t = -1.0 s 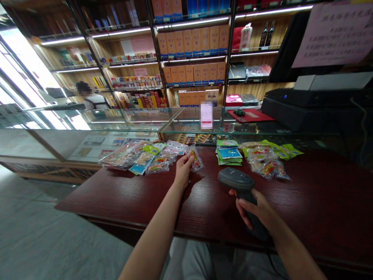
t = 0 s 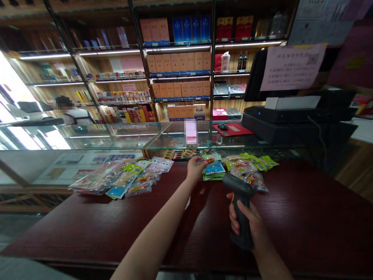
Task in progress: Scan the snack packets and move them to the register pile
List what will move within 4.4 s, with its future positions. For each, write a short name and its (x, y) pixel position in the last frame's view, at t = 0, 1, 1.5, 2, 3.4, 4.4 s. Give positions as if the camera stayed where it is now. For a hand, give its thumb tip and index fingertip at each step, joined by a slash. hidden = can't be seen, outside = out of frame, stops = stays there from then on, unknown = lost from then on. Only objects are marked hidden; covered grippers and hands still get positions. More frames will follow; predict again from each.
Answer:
handheld barcode scanner: (241, 204) (265, 218) (276, 219) (273, 221) (217, 228) (233, 233)
clear snack packet with red label: (209, 160) (232, 162) (239, 181) (241, 180) (239, 183) (239, 183)
clear snack packet with red label: (139, 189) (139, 189) (139, 189) (139, 189) (145, 194) (190, 182)
left hand: (210, 162)/(206, 161) (232, 162)/(225, 163) (233, 180)/(231, 178) (235, 185)/(234, 181) (146, 200)/(144, 198) (190, 179)/(188, 175)
right hand: (236, 200)/(230, 197) (259, 212)/(250, 206) (271, 215)/(261, 208) (267, 216)/(257, 210) (209, 228)/(205, 221) (220, 232)/(223, 229)

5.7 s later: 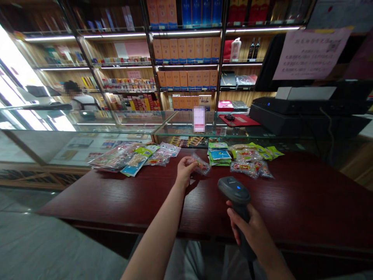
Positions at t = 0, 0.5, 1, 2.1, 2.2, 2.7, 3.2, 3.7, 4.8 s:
handheld barcode scanner: (240, 207) (262, 200) (266, 197) (256, 200) (250, 200) (238, 203) (241, 204) (243, 203) (233, 201)
clear snack packet with red label: (200, 164) (213, 158) (241, 146) (245, 155) stops
clear snack packet with red label: (157, 161) (157, 161) (157, 161) (157, 161) (157, 161) (157, 161) (159, 162) (201, 162) (206, 163)
left hand: (199, 162)/(193, 160) (209, 154)/(203, 154) (239, 144)/(232, 147) (215, 159)/(217, 161) (205, 161)/(207, 163) (159, 162)/(161, 158) (161, 164)/(158, 161) (206, 165)/(202, 162) (209, 168)/(208, 163)
right hand: (227, 206)/(228, 203) (253, 195)/(248, 194) (260, 191)/(252, 190) (247, 196)/(244, 192) (240, 197)/(238, 193) (227, 200)/(227, 195) (229, 202)/(229, 198) (231, 202)/(230, 196) (220, 200)/(221, 199)

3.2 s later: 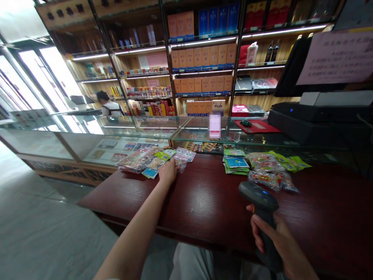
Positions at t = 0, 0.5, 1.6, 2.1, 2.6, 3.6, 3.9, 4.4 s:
handheld barcode scanner: (263, 217) (267, 216) (255, 213) (266, 212) (297, 214) (295, 211) (296, 213) (279, 215)
clear snack packet with red label: (178, 166) (219, 168) (224, 170) (224, 170) (237, 165) (272, 163) (268, 164) (263, 169)
left hand: (179, 167)/(176, 164) (223, 172)/(218, 168) (227, 175)/(225, 169) (226, 173)/(224, 167) (238, 169)/(233, 159) (260, 167)/(265, 164) (257, 171)/(263, 165) (219, 171)/(224, 167)
right hand: (251, 214)/(249, 208) (254, 214)/(251, 207) (241, 210)/(241, 209) (255, 207)/(252, 203) (288, 206)/(278, 203) (290, 205)/(278, 202) (291, 206)/(279, 203) (269, 209)/(263, 205)

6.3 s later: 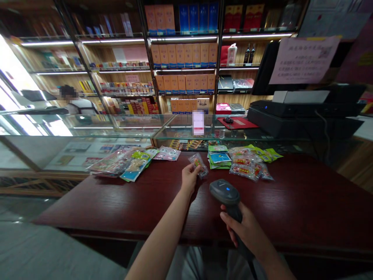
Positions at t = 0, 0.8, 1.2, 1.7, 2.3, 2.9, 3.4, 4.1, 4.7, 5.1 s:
right hand: (220, 210)/(222, 209) (224, 211)/(226, 211) (224, 214)/(227, 214) (223, 214)/(227, 216) (221, 212)/(224, 215) (221, 211)/(224, 214) (222, 212)/(223, 208) (221, 213)/(223, 212) (221, 211)/(224, 215) (223, 211)/(227, 215)

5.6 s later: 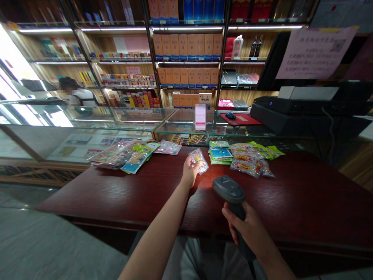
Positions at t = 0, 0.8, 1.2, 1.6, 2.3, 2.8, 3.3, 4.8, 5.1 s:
handheld barcode scanner: (235, 207) (235, 206) (236, 206) (236, 206) (234, 206) (230, 201) (232, 202) (264, 206) (268, 206)
clear snack packet with red label: (199, 161) (197, 161) (198, 159) (198, 157) (199, 157) (200, 157) (200, 157) (206, 160) (211, 153)
left hand: (203, 161)/(199, 158) (200, 158)/(197, 157) (208, 168)/(198, 156) (207, 165)/(198, 160) (208, 167)/(201, 161) (202, 164)/(201, 160) (202, 164)/(201, 161) (208, 159)/(205, 163) (215, 162)/(210, 158)
right hand: (221, 205)/(225, 209) (222, 208)/(223, 203) (224, 208)/(224, 202) (224, 207)/(224, 202) (222, 206)/(223, 203) (218, 201)/(220, 201) (219, 200)/(223, 204) (257, 200)/(248, 197) (263, 199)/(251, 198)

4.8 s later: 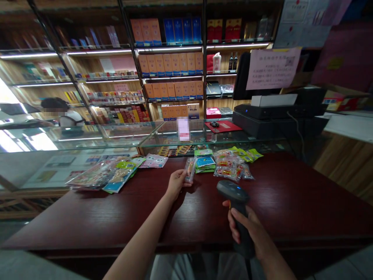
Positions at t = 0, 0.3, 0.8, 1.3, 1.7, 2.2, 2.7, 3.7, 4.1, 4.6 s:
handheld barcode scanner: (238, 212) (241, 211) (244, 208) (242, 204) (241, 200) (241, 205) (219, 207) (219, 213) (216, 206) (214, 205)
clear snack packet with red label: (189, 171) (193, 164) (207, 162) (211, 151) (212, 137) stops
snack packet with lime-green top: (121, 170) (121, 170) (121, 170) (121, 170) (121, 170) (121, 170) (122, 169) (184, 171) (190, 172) (190, 172)
left hand: (189, 171)/(189, 175) (196, 173)/(193, 169) (204, 165)/(201, 165) (210, 151)/(206, 153) (211, 135)/(209, 136) (198, 152)/(200, 150) (129, 173)/(128, 170) (188, 179)/(184, 178) (194, 182)/(187, 180) (194, 182)/(189, 179)
right hand: (230, 207)/(225, 204) (235, 206)/(227, 205) (239, 206)/(231, 203) (238, 205)/(229, 204) (238, 203)/(231, 205) (235, 207)/(230, 208) (215, 211)/(210, 208) (206, 213)/(209, 209) (200, 208)/(205, 204) (200, 203)/(205, 205)

